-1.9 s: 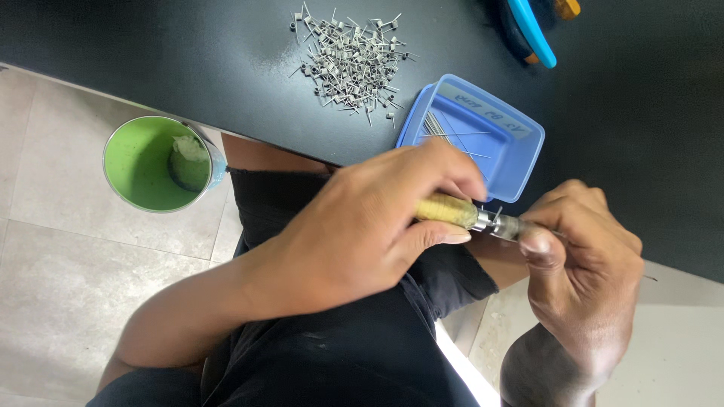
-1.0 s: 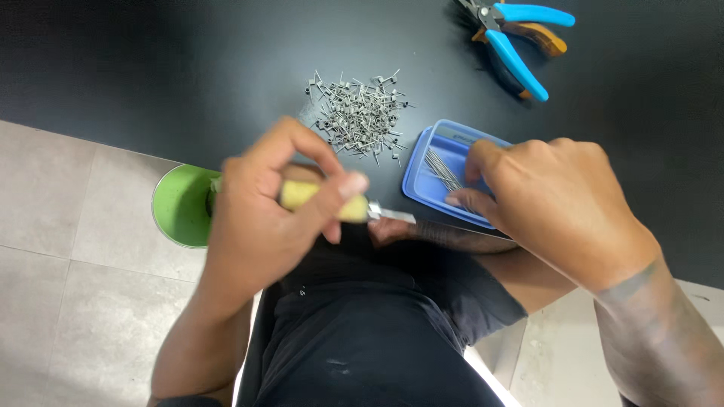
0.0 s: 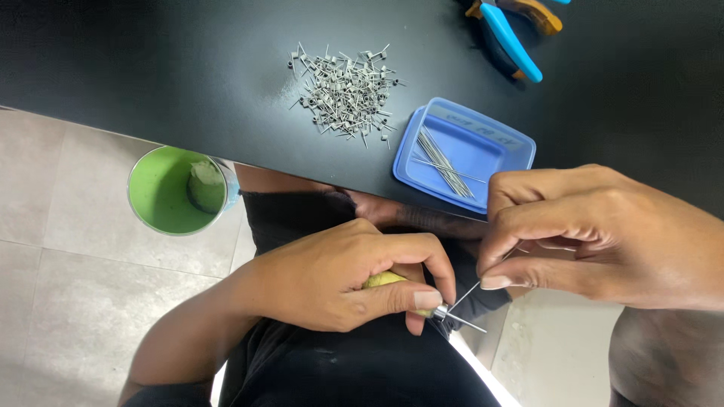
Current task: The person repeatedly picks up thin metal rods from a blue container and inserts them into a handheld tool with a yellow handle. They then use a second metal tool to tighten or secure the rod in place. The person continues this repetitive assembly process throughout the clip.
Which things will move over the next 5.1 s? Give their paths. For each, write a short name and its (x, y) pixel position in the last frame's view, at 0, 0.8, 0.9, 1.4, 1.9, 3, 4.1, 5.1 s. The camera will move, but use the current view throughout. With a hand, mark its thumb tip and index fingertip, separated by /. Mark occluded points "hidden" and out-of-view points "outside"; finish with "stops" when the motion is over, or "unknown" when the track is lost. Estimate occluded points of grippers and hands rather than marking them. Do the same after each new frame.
yellow-handled mandrel tool: (398, 286) (409, 311) (411, 284) (406, 242) (409, 243) (449, 237) (421, 221) (361, 182)
cylindrical metal winding tool: hidden hidden hidden (521, 242) (482, 247) (501, 236) (502, 236) (555, 192)
thin metal rod: (475, 287) (477, 299) (476, 241) (439, 191) (433, 206) (465, 269) (473, 238) hidden
left hand: (437, 298)/(444, 300) (448, 332)/(470, 332) (441, 294)/(469, 296) (423, 254)/(442, 240) (428, 256)/(445, 235) (450, 230)/(466, 222) (443, 224)/(477, 222) (389, 160)/(357, 156)
right hand: (492, 288)/(486, 281) (494, 295)/(483, 290) (508, 268)/(494, 169) (507, 264)/(559, 234) (465, 265)/(509, 257) (504, 238)/(530, 239) (528, 236)/(519, 259) (535, 204)/(542, 161)

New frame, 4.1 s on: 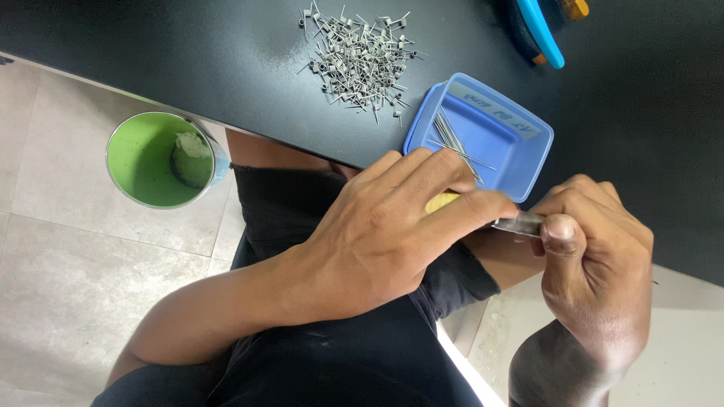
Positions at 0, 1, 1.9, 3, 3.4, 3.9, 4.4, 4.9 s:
yellow-handled mandrel tool: (443, 202) (384, 155) (426, 240) (425, 273) (430, 268) (414, 282) (427, 292) (427, 231)
cylindrical metal winding tool: (524, 224) (578, 182) (586, 165) (555, 226) (573, 245) (585, 222) (596, 201) (606, 182)
thin metal rod: hidden hidden (499, 159) (507, 251) (508, 281) (484, 298) (493, 292) (479, 193)
left hand: (468, 207)/(505, 206) (419, 131)/(380, 126) (442, 261)/(453, 245) (463, 304)/(485, 305) (458, 291)/(464, 258) (461, 314)/(460, 294) (460, 327)/(470, 322) (459, 243)/(478, 241)
right hand: (558, 224)/(535, 249) (555, 193)/(566, 148) (505, 186)/(515, 185) (506, 284)/(498, 256) (521, 281)/(536, 279) (502, 294)/(493, 293) (495, 302)/(488, 303) (555, 202)/(595, 156)

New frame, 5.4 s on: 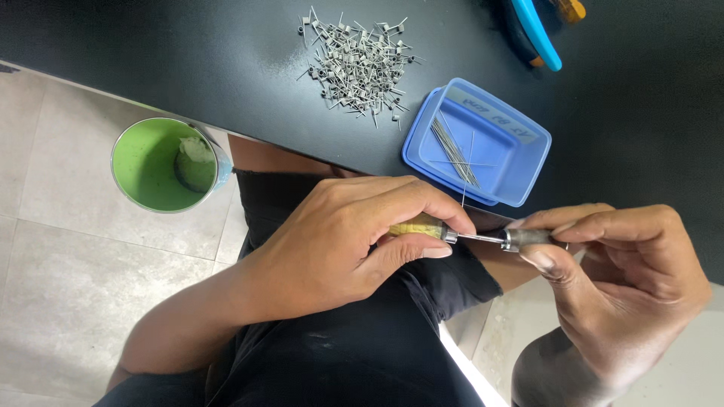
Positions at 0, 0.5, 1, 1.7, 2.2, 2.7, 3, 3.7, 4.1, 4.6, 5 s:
yellow-handled mandrel tool: (425, 227) (438, 230) (475, 229) (446, 218) (443, 215) (444, 212) (467, 224) (297, 77) (362, 163) (430, 244) (430, 265)
cylindrical metal winding tool: (535, 240) (505, 241) (512, 233) (522, 240) (522, 238) (524, 237) (524, 234) hidden hidden hidden hidden
thin metal rod: (466, 177) (467, 191) (523, 233) (489, 261) (490, 248) (488, 241) (497, 230) hidden hidden hidden hidden
thin metal rod: hidden hidden hidden hidden hidden hidden hidden hidden (467, 142) (516, 251) (513, 255)
left hand: (449, 239)/(465, 230) (458, 245)/(470, 222) (469, 218)/(477, 217) (482, 225)/(503, 224) (472, 218)/(502, 220) (473, 216)/(504, 216) (471, 228)/(484, 217) (310, 20)/(256, 47) (380, 130)/(347, 135) (457, 263)/(471, 258) (474, 286)/(475, 284)
right hand: (526, 251)/(576, 236) (512, 263)/(540, 230) (505, 261)/(538, 225) (559, 243)/(534, 257) (546, 257)/(516, 227) (529, 280)/(545, 190) (517, 247)/(519, 237) (492, 160)/(500, 152) (485, 159)/(499, 157) (539, 250)/(536, 257) (498, 273)/(507, 282)

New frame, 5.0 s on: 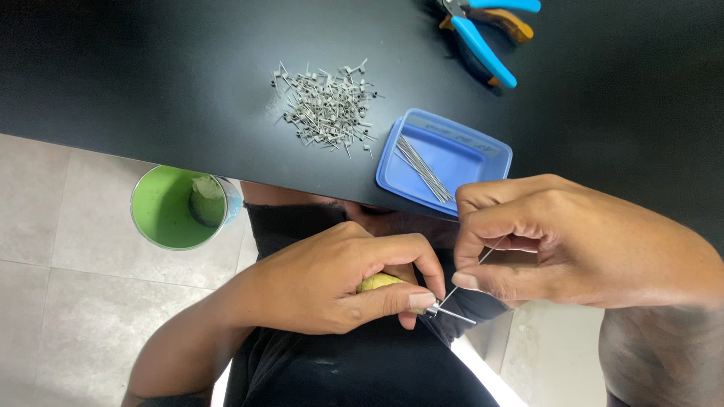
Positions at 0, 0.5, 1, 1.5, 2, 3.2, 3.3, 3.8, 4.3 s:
yellow-handled mandrel tool: (391, 284) (399, 304) (384, 250) (398, 257) (421, 250) (405, 234) (405, 231) (403, 232) (368, 215)
cylindrical metal winding tool: hidden hidden (495, 273) (475, 262) (480, 254) (486, 251) (491, 247) (487, 249) (484, 246)
thin metal rod: (473, 267) (475, 268) (417, 203) (421, 222) (472, 243) (446, 260) (454, 261) (451, 257) (439, 235)
left hand: (429, 300)/(436, 298) (430, 320)/(455, 321) (402, 265)/(419, 251) (413, 269)/(435, 247) (423, 251)/(436, 245) (433, 240)/(456, 241) (428, 234)/(452, 233) (432, 241)/(450, 234) (415, 223)/(374, 204)
right hand: (459, 285)/(471, 292) (456, 294)/(467, 305) (483, 285)/(481, 239) (482, 276)/(501, 256) (481, 286)/(494, 235) (504, 270)/(494, 256) (480, 268)/(515, 239) (467, 262)/(491, 235) (472, 262)/(474, 231)

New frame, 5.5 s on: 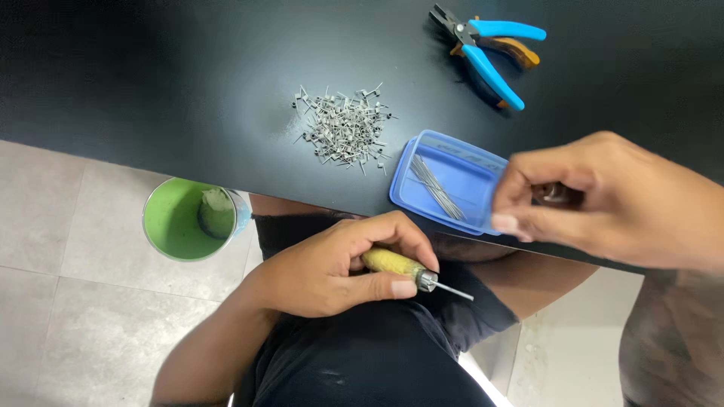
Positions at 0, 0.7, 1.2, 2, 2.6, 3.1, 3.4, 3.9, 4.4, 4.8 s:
yellow-handled mandrel tool: (404, 268) (401, 300) (409, 313) (405, 252) (418, 258) (439, 253) (450, 254) (444, 246) (455, 252) (445, 248)
cylindrical metal winding tool: (552, 194) hidden hidden (509, 251) (492, 258) (499, 256) (501, 253) stops
thin metal rod: (488, 208) (462, 294) (474, 291) (434, 204) (443, 288) (468, 256) (471, 281) (470, 246) (475, 252) (469, 254)
left hand: (414, 288)/(432, 268) (429, 318)/(435, 312) (436, 329)/(462, 325) (423, 262)/(438, 253) (435, 267)/(451, 247) (445, 252)/(451, 241) (442, 243)/(466, 237) (447, 245)/(450, 241) (444, 237)/(478, 238) (451, 242)/(459, 241)
right hand: (495, 229)/(507, 233) (464, 289)/(487, 300) (472, 291)/(490, 305) (502, 263)/(543, 247) (493, 278)/(516, 252) (502, 273)/(511, 248) (506, 254)/(531, 256) (504, 261)/(521, 239) (515, 262)/(515, 256) (484, 264)/(500, 240)

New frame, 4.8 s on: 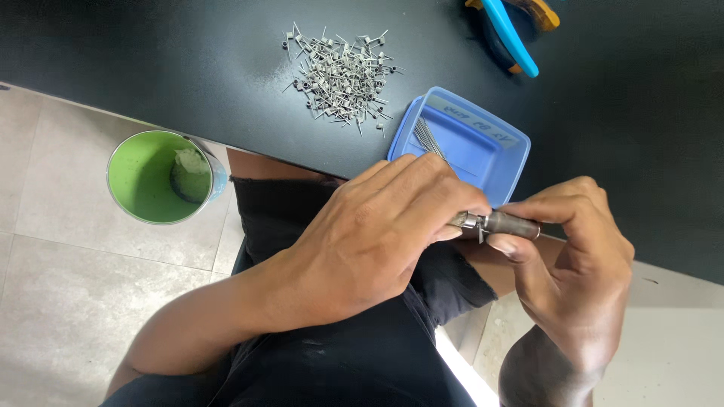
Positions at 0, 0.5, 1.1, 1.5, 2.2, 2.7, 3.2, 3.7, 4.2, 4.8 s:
yellow-handled mandrel tool: (459, 219) (382, 175) (354, 192) (411, 240) (401, 268) (407, 286) (402, 223) (408, 229) (447, 234) (423, 211)
cylindrical metal winding tool: (512, 225) (522, 209) (546, 181) (561, 163) hidden hidden (538, 229) (500, 240) (503, 236) (505, 231)
thin metal rod: (481, 228) (423, 191) hidden hidden hidden hidden hidden hidden hidden hidden
thin metal rod: hidden hidden hidden (484, 163) (468, 269) (491, 255) (448, 167) (449, 177) (475, 268) (472, 262)
left hand: (466, 212)/(476, 212) (425, 162)/(379, 159) (373, 173)/(341, 165) (423, 264)/(439, 246) (437, 290)/(442, 284) (442, 309)/(469, 306) (423, 234)/(441, 229) (429, 242)/(449, 224) (465, 235)/(465, 226) (437, 207)/(484, 213)
right hand: (494, 240)/(510, 215) (514, 234)/(548, 210) (450, 165)/(471, 168) (490, 187)/(498, 191) (465, 277)/(469, 285) (467, 277)/(478, 292) (542, 232)/(551, 219) (489, 268)/(531, 237) (516, 246)/(516, 245) (496, 260)/(501, 210)

